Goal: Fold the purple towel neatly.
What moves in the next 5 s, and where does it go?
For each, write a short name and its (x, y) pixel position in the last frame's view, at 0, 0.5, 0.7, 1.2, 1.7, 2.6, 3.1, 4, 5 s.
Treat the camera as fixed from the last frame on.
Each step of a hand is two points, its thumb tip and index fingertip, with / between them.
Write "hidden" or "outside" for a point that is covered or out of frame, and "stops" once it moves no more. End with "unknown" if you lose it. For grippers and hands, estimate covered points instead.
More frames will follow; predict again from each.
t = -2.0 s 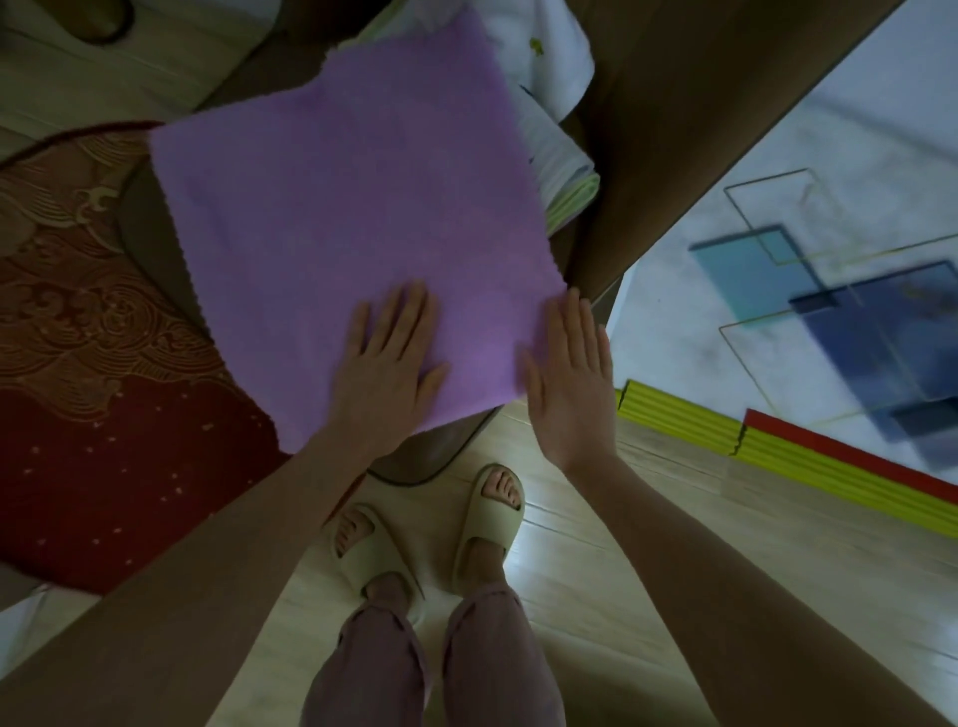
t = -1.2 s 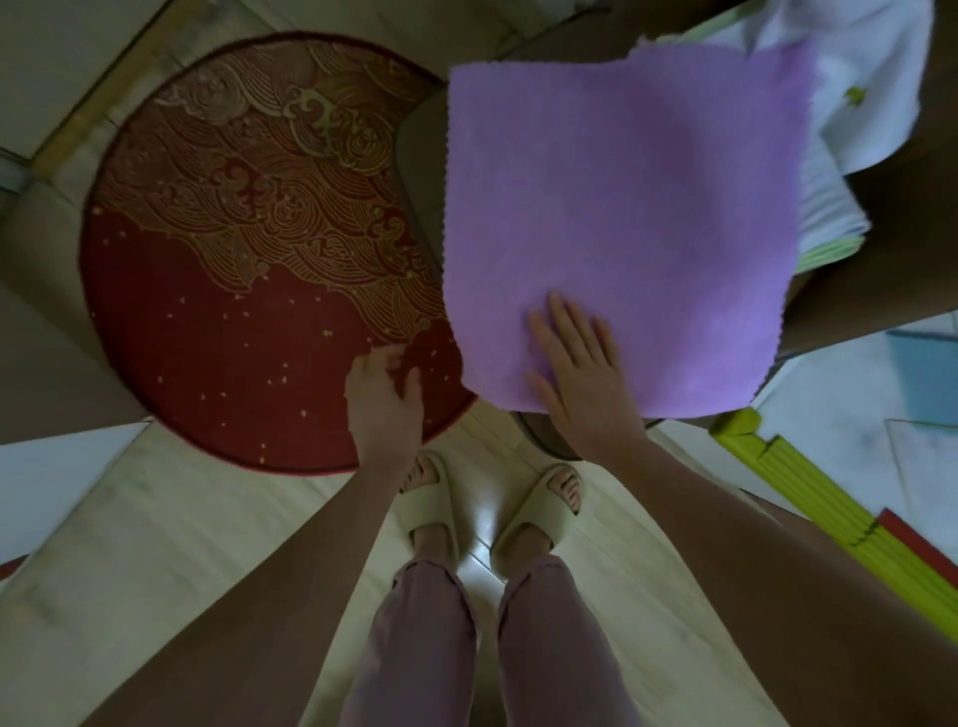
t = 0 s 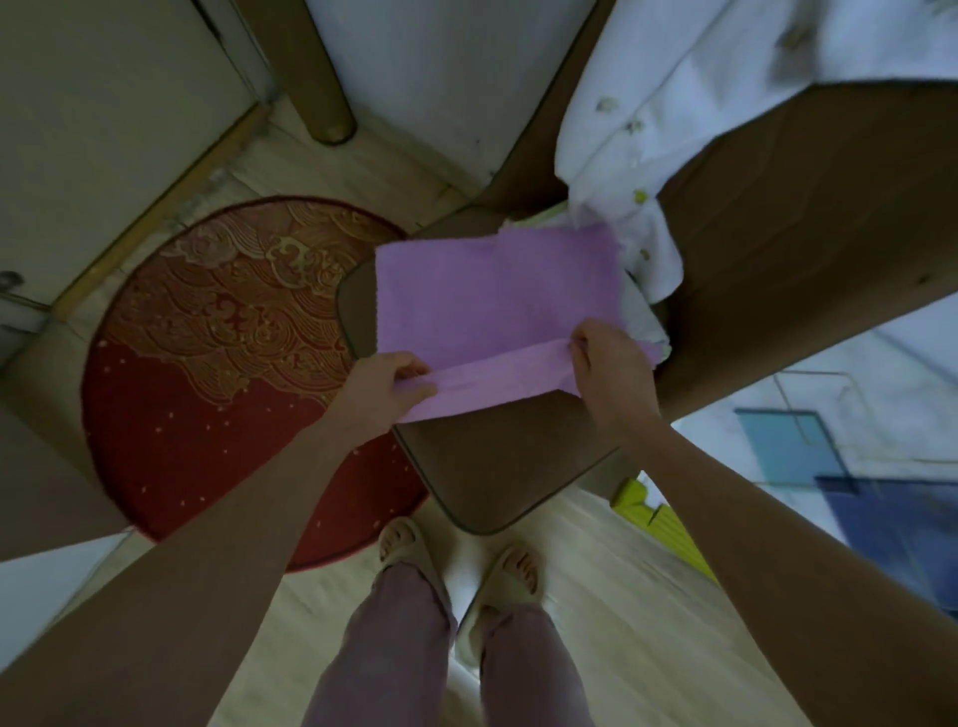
purple towel: (498, 319) (494, 307) (493, 307) (492, 305) (486, 326) (483, 321) (478, 327) (488, 322) (490, 304)
left hand: (430, 383)/(427, 377) (416, 255)/(415, 251) (422, 244)/(418, 241) (421, 237)/(426, 238) (399, 285)/(399, 293) (393, 271)/(391, 266) (515, 254)/(508, 239) (522, 229)/(523, 231) (367, 262)/(365, 273)
right hand: (578, 339)/(576, 347) (573, 243)/(567, 251) (563, 242)/(557, 240) (544, 252)/(534, 217) (491, 312)/(472, 290) (501, 255)/(508, 243) (574, 286)/(591, 283) (588, 243)/(592, 246) (452, 247)/(445, 247)

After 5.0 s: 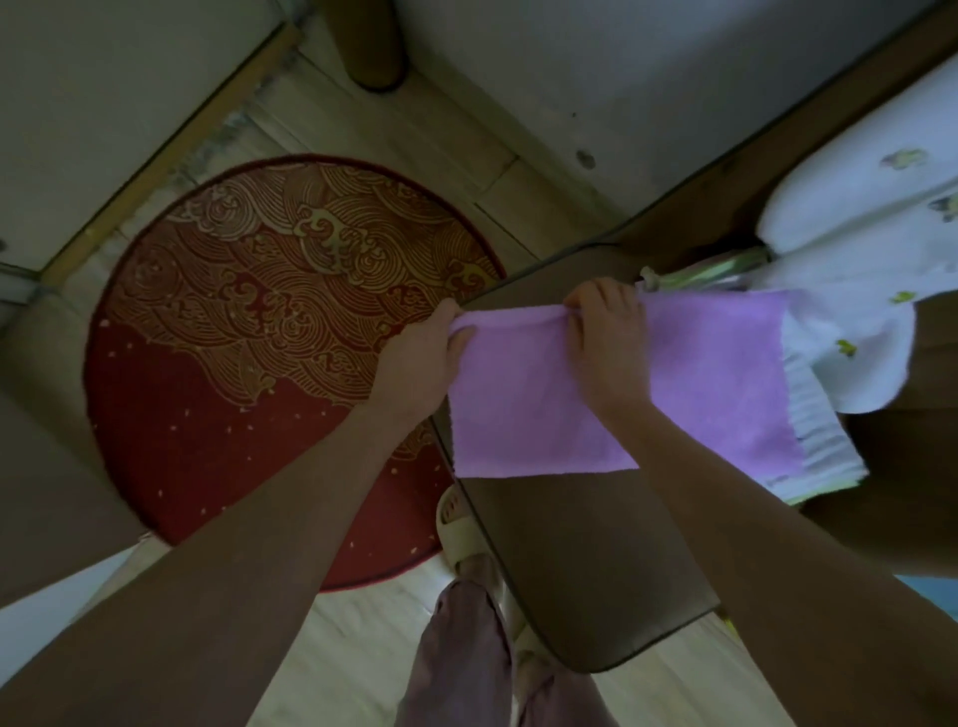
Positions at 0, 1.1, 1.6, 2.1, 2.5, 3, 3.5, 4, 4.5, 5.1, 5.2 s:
purple towel: (617, 384) (601, 375) (618, 374) (573, 380) (557, 377) (556, 394) (570, 406) (595, 406) (598, 408) (554, 381) (562, 384)
left hand: (469, 326)/(460, 332) (579, 369)/(557, 312) (472, 373)/(473, 420) (433, 354)/(441, 376) (414, 353)/(422, 361) (433, 362)/(432, 371) (508, 378)/(497, 347) (681, 374)/(670, 375) (579, 345)/(559, 334) (504, 330)/(479, 341) (505, 329)/(475, 352)
right hand: (583, 312)/(571, 308) (657, 358)/(692, 310) (583, 420)/(593, 367) (548, 369)/(558, 321) (529, 307)/(529, 293) (527, 458)/(525, 430) (647, 417)/(624, 408) (731, 375)/(699, 386) (678, 324)/(669, 358) (538, 344)/(543, 291) (541, 341)/(552, 286)

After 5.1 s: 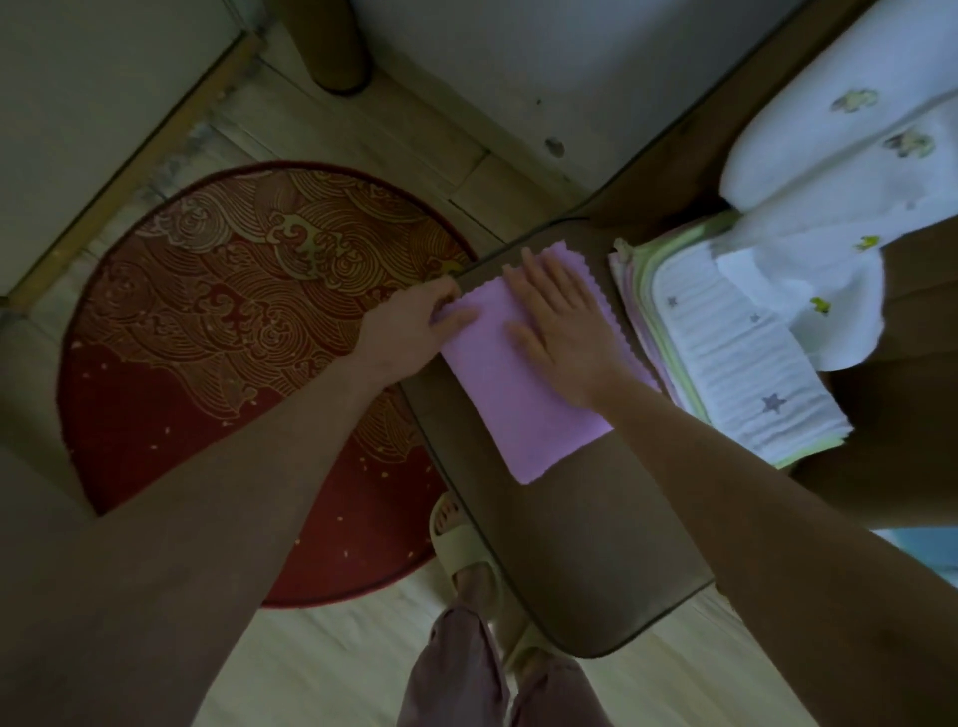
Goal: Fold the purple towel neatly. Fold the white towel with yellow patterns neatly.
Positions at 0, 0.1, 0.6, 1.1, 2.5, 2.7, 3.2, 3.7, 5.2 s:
purple towel: (534, 364) (541, 368) (530, 359) (531, 344) (554, 347) stops
white towel with yellow patterns: (853, 150) (853, 150) (853, 150) (853, 150) (853, 150) (853, 150) (853, 150) (853, 150) outside
left hand: (474, 309)/(451, 324) (476, 309)/(449, 336) (474, 289)/(449, 272) (502, 450)/(496, 402) (510, 312)/(491, 262) (518, 314)/(506, 260) (523, 373)/(510, 315) (536, 352)/(535, 304) unknown
right hand: (510, 320)/(512, 268) (513, 318)/(521, 264) (529, 313)/(560, 262) (520, 390)/(521, 334) (533, 302)/(555, 250) (538, 310)/(561, 261) (548, 376)/(551, 322) (598, 343)/(586, 295) unknown

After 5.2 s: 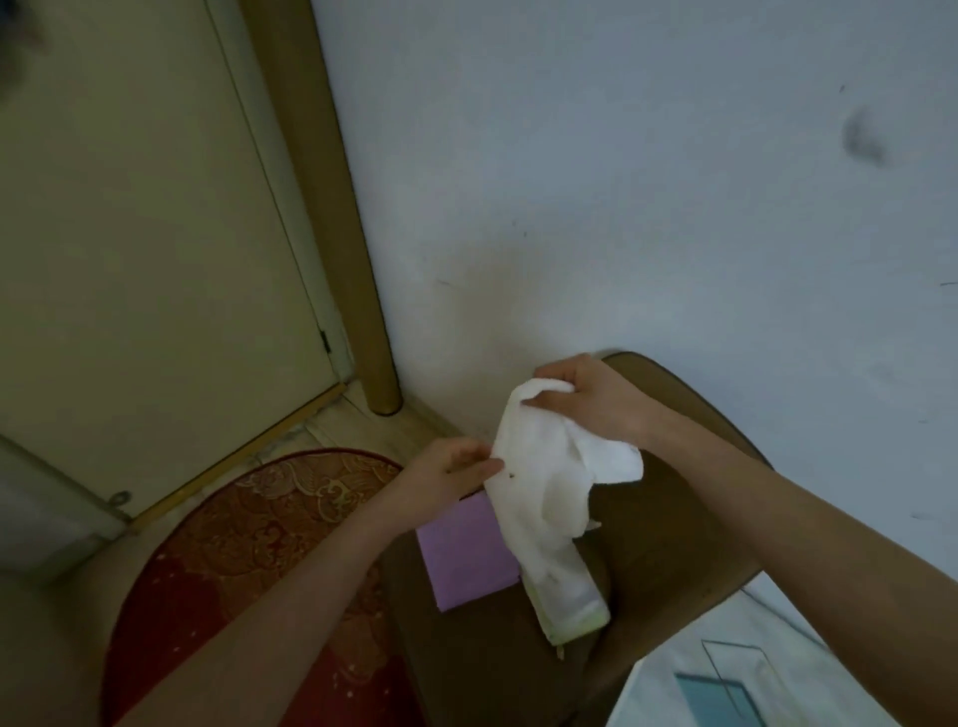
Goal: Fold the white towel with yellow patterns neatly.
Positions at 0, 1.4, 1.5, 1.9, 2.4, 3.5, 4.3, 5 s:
white towel with yellow patterns: (551, 465) (351, 580) (365, 563) (333, 629) (357, 610) (352, 620) (331, 641) (338, 644)
left hand: (500, 458)/(510, 465) (266, 502)/(271, 557) (274, 559)/(270, 610) (281, 520)/(252, 602) (261, 583)/(256, 590) (275, 639)/(278, 587) (237, 583)/(253, 570) (259, 580)/(259, 578)
right hand: (523, 393)/(534, 416) (292, 516)/(298, 524) (350, 463)/(348, 470) (281, 584)/(270, 549) (350, 517)/(350, 531) (325, 557)/(328, 582) (293, 598)/(284, 596) (269, 589)/(280, 583)

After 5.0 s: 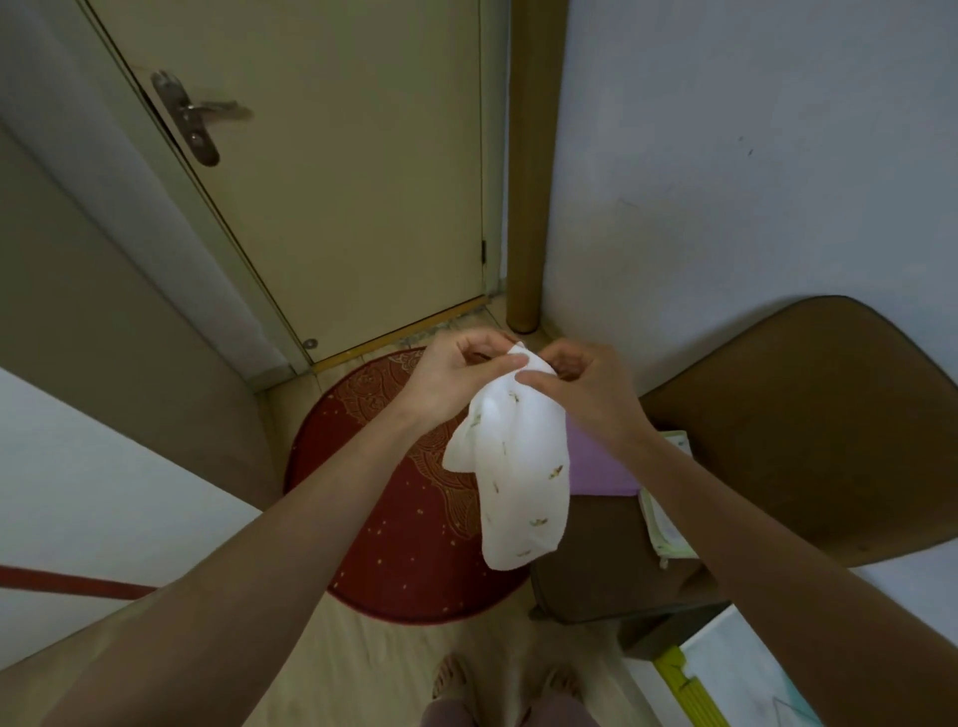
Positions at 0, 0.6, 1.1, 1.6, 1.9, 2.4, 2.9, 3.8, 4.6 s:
white towel with yellow patterns: (518, 457) (521, 439) (512, 451) (523, 425) (536, 434) (538, 459) (552, 465) (542, 421) (555, 415)
left hand: (519, 360)/(521, 358) (512, 350)/(508, 345) (512, 344)/(521, 317) (470, 308)/(480, 310) (446, 324)/(453, 323) (440, 342)/(452, 344) (534, 410)/(537, 397) (488, 335)/(502, 344) (492, 344)/(500, 352)
right hand: (521, 372)/(526, 372) (524, 360)/(535, 362) (528, 349)/(541, 358) (570, 392)/(570, 397) (569, 385)/(565, 375) (573, 385)/(584, 407) (534, 391)/(529, 403) (583, 378)/(598, 388) (626, 381)/(642, 371)

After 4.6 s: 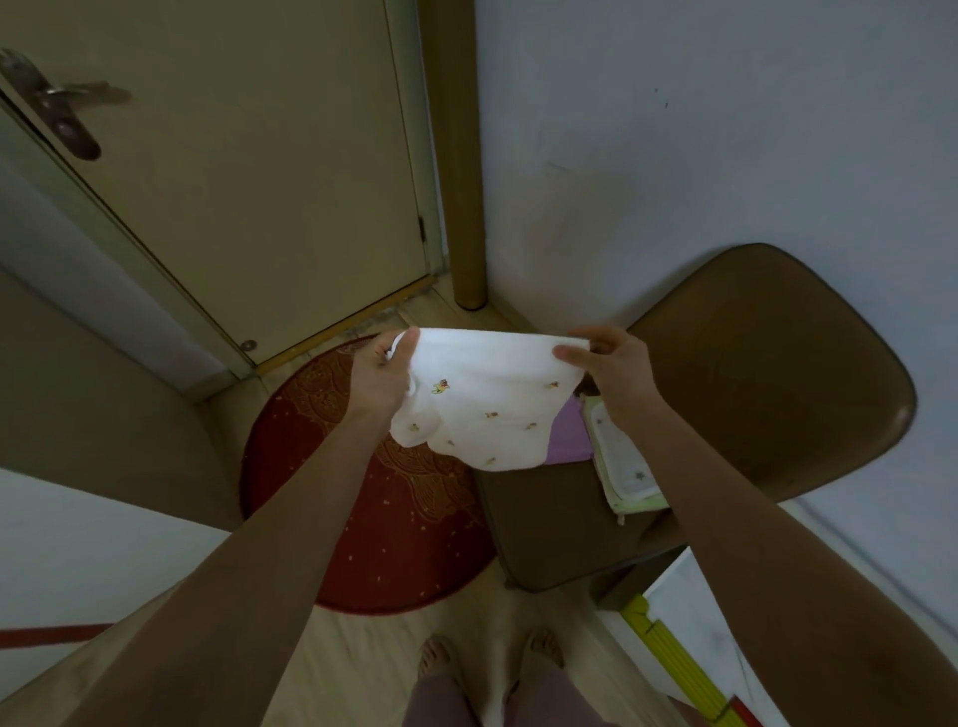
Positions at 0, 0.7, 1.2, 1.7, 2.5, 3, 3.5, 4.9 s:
white towel with yellow patterns: (486, 396) (502, 436) (512, 446) (579, 378) (571, 448) stops
left hand: (413, 330)/(424, 338) (403, 363)/(406, 370) (421, 350)/(413, 360) (476, 322)/(478, 328) (487, 443)/(483, 449) (497, 405)/(495, 411) (500, 409)/(492, 409) (591, 407)/(580, 407)
right hand: (555, 352)/(569, 341) (634, 387)/(625, 400) (649, 397)/(640, 416) (701, 343)/(685, 349) (661, 464)/(658, 466) (642, 418)/(642, 418) (627, 415)/(634, 415) (608, 420)/(613, 402)

